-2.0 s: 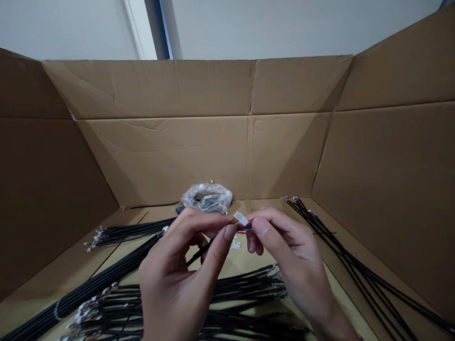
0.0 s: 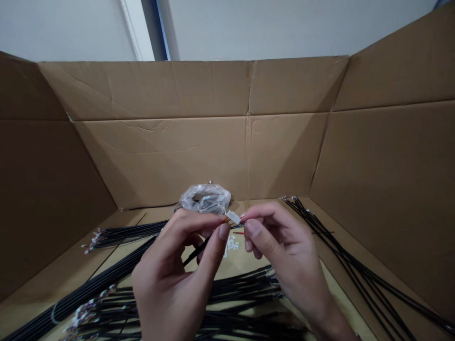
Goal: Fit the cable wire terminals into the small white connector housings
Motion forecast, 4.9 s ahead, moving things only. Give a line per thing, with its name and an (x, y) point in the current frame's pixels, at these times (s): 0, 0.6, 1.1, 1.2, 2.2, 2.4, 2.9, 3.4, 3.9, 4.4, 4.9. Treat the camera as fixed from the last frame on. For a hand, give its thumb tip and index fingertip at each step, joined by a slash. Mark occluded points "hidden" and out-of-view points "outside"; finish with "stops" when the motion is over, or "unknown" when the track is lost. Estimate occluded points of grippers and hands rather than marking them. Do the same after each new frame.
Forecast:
black cable with colored wires: (198, 251) (191, 257) (208, 242) (207, 242) (200, 245) (203, 249) (218, 255) (215, 248) (193, 267) (190, 275) (219, 244)
small white connector housing: (233, 217) (225, 212) (231, 213) (231, 211) (225, 204) (227, 207) (243, 228) (244, 230) (236, 227) (225, 230) (225, 229)
left hand: (220, 225)/(227, 227) (219, 220)/(225, 218) (230, 226)/(226, 222) (229, 228)/(223, 225) (226, 226)/(235, 233) (234, 227)/(238, 239) (247, 243)/(245, 259) (241, 238)/(233, 255) (232, 232)/(229, 248) (223, 239)/(220, 258) (222, 238)/(220, 260)
right hand: (241, 219)/(239, 225) (238, 244)/(225, 244) (234, 233)/(230, 230) (234, 232)/(232, 235) (234, 219)/(239, 237) (236, 221)/(240, 233) (242, 226)/(244, 226) (238, 233)/(246, 236) (233, 229)/(237, 234) (219, 230)/(225, 235) (220, 231)/(225, 236)

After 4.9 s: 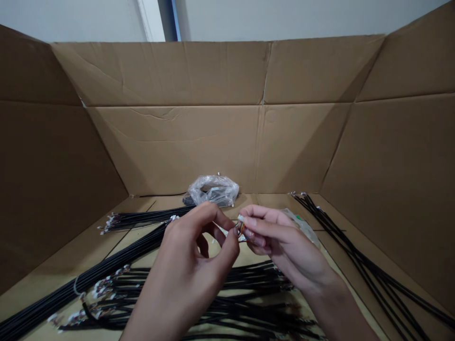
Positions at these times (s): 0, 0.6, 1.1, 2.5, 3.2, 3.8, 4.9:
black cable with colored wires: (235, 233) (235, 233) (234, 232) (238, 223) (218, 253) stops
small white connector housing: (241, 219) (240, 218) (237, 218) (246, 211) (241, 212) stops
left hand: (239, 228)/(237, 250) (237, 226)/(235, 245) (234, 226)/(233, 244) (241, 215)/(237, 231) (233, 221)/(238, 237) (230, 222)/(235, 236) (233, 221)/(238, 237)
right hand: (237, 220)/(241, 226) (235, 218)/(241, 227) (234, 219)/(238, 224) (240, 211)/(247, 223) (236, 214)/(242, 224) stops

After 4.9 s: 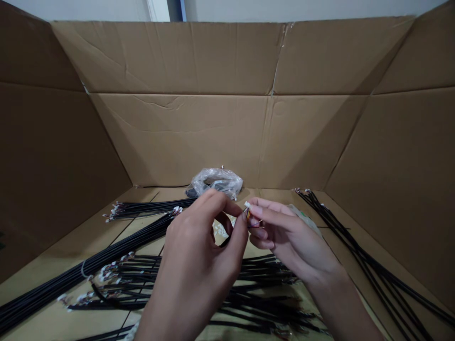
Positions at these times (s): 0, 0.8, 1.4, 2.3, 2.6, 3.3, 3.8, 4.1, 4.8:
black cable with colored wires: (225, 243) (225, 243) (224, 243) (222, 245) (253, 222) (255, 223) stops
small white connector housing: (247, 205) (250, 204) (249, 205) (259, 205) (257, 208) (258, 208) stops
left hand: (241, 214)/(246, 230) (242, 211)/(247, 226) (242, 212)/(249, 229) (252, 213)/(259, 224) (256, 214)/(257, 228) (258, 212)/(260, 224) (276, 209)/(256, 213) (261, 211)/(259, 226) (258, 214)/(259, 230)
right hand: (245, 208)/(248, 214) (248, 207)/(256, 217) (248, 210)/(257, 221) (258, 207)/(265, 221) (258, 211)/(264, 223) (258, 213)/(265, 224) (259, 212)/(264, 224) (258, 213)/(263, 226) (255, 213)/(261, 224)

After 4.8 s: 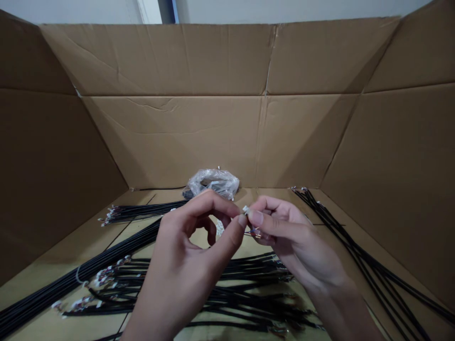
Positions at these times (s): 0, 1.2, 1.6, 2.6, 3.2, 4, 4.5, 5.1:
black cable with colored wires: (247, 224) (246, 224) (246, 224) (212, 247) (250, 226) (257, 215) (250, 210) (229, 224)
small white connector housing: (246, 210) (246, 210) (246, 211) (246, 211) (251, 210) (260, 202) (261, 201) (270, 206)
left hand: (248, 212)/(250, 228) (245, 214)/(249, 233) (244, 215)/(247, 235) (247, 213)/(247, 230) (252, 211)/(256, 222) (256, 206)/(262, 214) (256, 211)/(259, 216) (250, 215)/(260, 219)
right hand: (244, 212)/(252, 222) (243, 211)/(252, 222) (244, 211)/(251, 224) (243, 211)/(251, 223) (247, 209)/(255, 222) (260, 200)/(264, 205) (269, 194)/(264, 198) (265, 200)/(266, 218)

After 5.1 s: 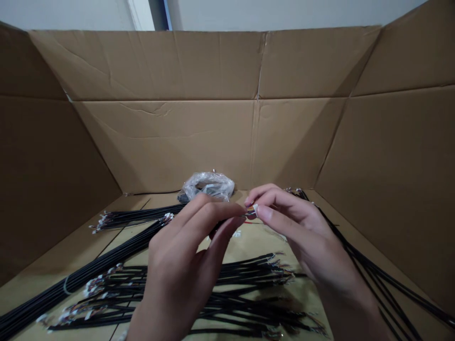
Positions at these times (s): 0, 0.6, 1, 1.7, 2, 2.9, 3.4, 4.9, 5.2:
black cable with colored wires: (216, 229) (243, 213) (240, 214) (235, 211) (233, 210) (234, 210) (232, 205) (222, 209) (220, 215)
small white connector housing: (256, 210) (251, 219) (246, 223) (243, 219) (243, 225) (242, 222) (236, 216) (227, 218) (226, 217)
left hand: (238, 219)/(247, 223) (231, 222)/(249, 225) (224, 224)/(240, 226) (220, 217)/(233, 218) (217, 217)/(236, 221) (216, 222)/(233, 217) (218, 218)/(227, 215) (208, 219)/(218, 219) (204, 219)/(214, 222)
right hand: (252, 204)/(253, 222) (248, 213)/(258, 243) (240, 219)/(225, 215) (241, 214)/(241, 239) (240, 221)/(230, 245) (239, 217)/(240, 245) (234, 212)/(233, 237) (223, 217)/(222, 237) (221, 215)/(222, 233)

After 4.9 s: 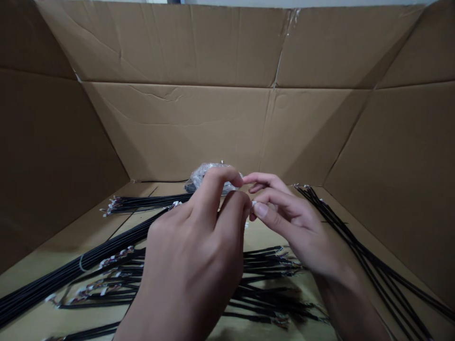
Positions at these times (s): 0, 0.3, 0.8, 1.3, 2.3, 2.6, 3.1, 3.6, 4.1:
black cable with colored wires: (248, 195) (246, 201) (252, 201) (257, 194) (247, 200) (248, 197) (256, 197) (260, 198) (263, 195)
small white connector housing: (254, 204) (252, 203) (260, 204) (265, 207) (254, 209) (255, 206) (266, 204) (267, 205) (272, 203)
left hand: (234, 204)/(244, 205) (231, 204)/(239, 208) (234, 203)/(255, 193) unknown
right hand: (250, 203)/(248, 223) (247, 201)/(247, 219) (258, 198)/(263, 226) (259, 202)/(252, 207) (251, 204)/(249, 229) (252, 203)/(242, 222) (263, 199)/(261, 226) (264, 201)/(256, 224) (270, 198)/(267, 222)

